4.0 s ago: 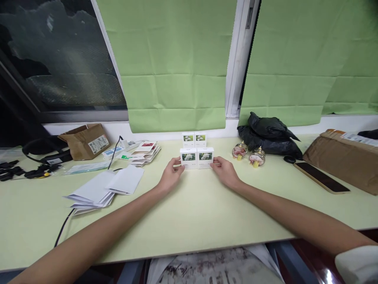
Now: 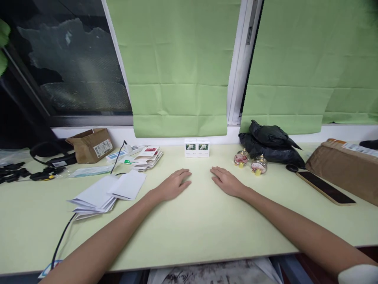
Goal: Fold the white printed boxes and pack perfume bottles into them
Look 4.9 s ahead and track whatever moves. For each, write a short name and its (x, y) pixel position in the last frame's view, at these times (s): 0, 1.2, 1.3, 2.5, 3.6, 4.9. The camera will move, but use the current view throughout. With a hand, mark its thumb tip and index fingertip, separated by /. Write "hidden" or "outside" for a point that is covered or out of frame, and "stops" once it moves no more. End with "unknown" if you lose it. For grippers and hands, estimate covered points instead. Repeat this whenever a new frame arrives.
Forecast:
white box with red floral print: (149, 151) (149, 151) (152, 151) (203, 177) stops
left hand: (190, 181)/(193, 174) (157, 160)/(150, 154) (156, 159)/(151, 155) (190, 189)/(201, 176) (193, 190)/(201, 174) (192, 185)/(203, 176)
right hand: (213, 177)/(210, 171) (214, 178)/(210, 171) (214, 178)/(210, 171) (213, 179)/(208, 173) (214, 172)/(209, 166) (210, 184)/(203, 174)

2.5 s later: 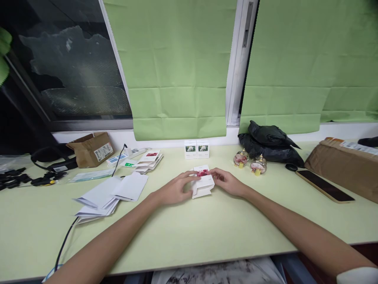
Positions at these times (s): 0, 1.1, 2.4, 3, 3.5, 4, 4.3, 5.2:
left hand: (191, 191)/(201, 177) (193, 192)/(201, 175) (192, 187)/(203, 177) (197, 196)/(201, 176) (198, 186)/(199, 178) (197, 184)/(199, 179) (196, 183)/(199, 178) (196, 179)/(189, 161)
right hand: (213, 180)/(208, 175) (214, 174)/(208, 168) (210, 185)/(203, 176) (211, 186)/(210, 185) (209, 186)/(202, 187) (207, 182)/(201, 177) (207, 182)/(202, 177) (209, 177)/(208, 165)

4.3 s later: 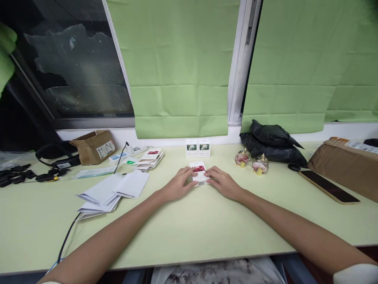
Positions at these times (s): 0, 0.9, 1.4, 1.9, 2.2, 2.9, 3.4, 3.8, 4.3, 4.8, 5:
white box with red floral print: (199, 173) (201, 172) (202, 173) (202, 174) (201, 174) (203, 175) (203, 174) (205, 174) (190, 165) (183, 161) (183, 161)
left hand: (197, 182)/(200, 177) (197, 178)/(190, 159) (194, 173)/(191, 169) (193, 173)/(195, 166) (191, 173)/(195, 169) (195, 173)/(197, 169) (192, 172)/(197, 167) (194, 180)/(191, 161) (185, 168)/(183, 163) (178, 165)/(178, 160) (177, 168)/(176, 157)
right hand: (208, 181)/(203, 176) (210, 176)/(209, 164) (211, 178)/(209, 161) (213, 172)/(210, 163) (216, 173)/(206, 168) (212, 171)/(208, 172) (213, 171)/(209, 161) (215, 167)/(216, 158) (212, 171)/(210, 171) (211, 174)/(209, 172) (211, 175)/(209, 173)

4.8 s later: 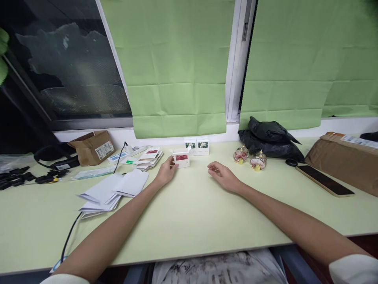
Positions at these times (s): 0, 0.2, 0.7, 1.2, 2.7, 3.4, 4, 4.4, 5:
white box with red floral print: (151, 154) (151, 154) (151, 154) (153, 153) (208, 177) (208, 180) (203, 175) stops
left hand: (177, 164)/(177, 158) (176, 167)/(175, 156) (157, 161)/(149, 152) (153, 158)/(154, 156) (197, 191)/(204, 170) (201, 192)/(207, 172) (199, 183)/(204, 170) (199, 187)/(203, 170) (200, 186)/(202, 173)
right hand: (210, 171)/(208, 169) (210, 173)/(208, 170) (210, 174)/(207, 170) (210, 175)/(207, 170) (214, 167)/(216, 169) (212, 175)/(214, 165) (213, 171)/(209, 168) (215, 184)/(206, 174) (211, 189)/(203, 178)

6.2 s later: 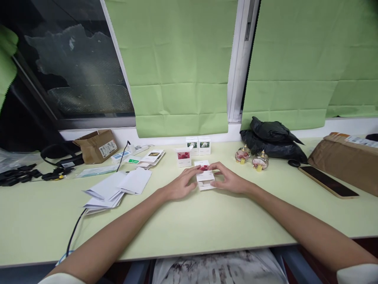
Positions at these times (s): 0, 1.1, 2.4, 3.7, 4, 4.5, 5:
left hand: (197, 183)/(204, 171) (203, 182)/(206, 172) (200, 173)/(194, 155) (197, 170)/(196, 167) (196, 169)/(200, 166) (190, 168)/(199, 166) (196, 169)/(198, 167)
right hand: (213, 184)/(208, 171) (211, 182)/(206, 172) (214, 170)/(213, 156) (216, 166)/(214, 162) (215, 165)/(213, 168) (218, 165)/(211, 165) (213, 169)/(210, 168)

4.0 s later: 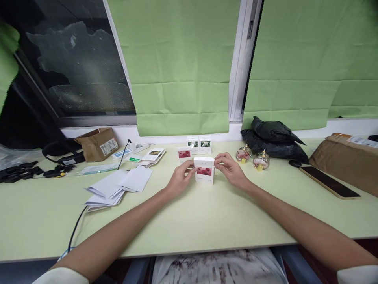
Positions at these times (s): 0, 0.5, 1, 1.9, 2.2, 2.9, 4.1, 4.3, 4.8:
white box with red floral print: (204, 170) (204, 172) (205, 173) (205, 168) (206, 164) (207, 159) stops
left hand: (197, 168)/(200, 165) (191, 167)/(200, 165) (197, 168)/(199, 166) (194, 166)/(194, 162) (196, 172)/(198, 162) (200, 174)/(200, 159) (200, 177)/(197, 163) (195, 173)/(196, 169) (188, 175)/(183, 180)
right hand: (216, 164)/(214, 167) (219, 164)/(212, 164) (214, 168)/(211, 167) (221, 159)/(220, 153) (216, 165)/(215, 162) (214, 168)/(213, 155) (213, 170)/(215, 159) (217, 169)/(217, 166) (216, 175)/(221, 180)

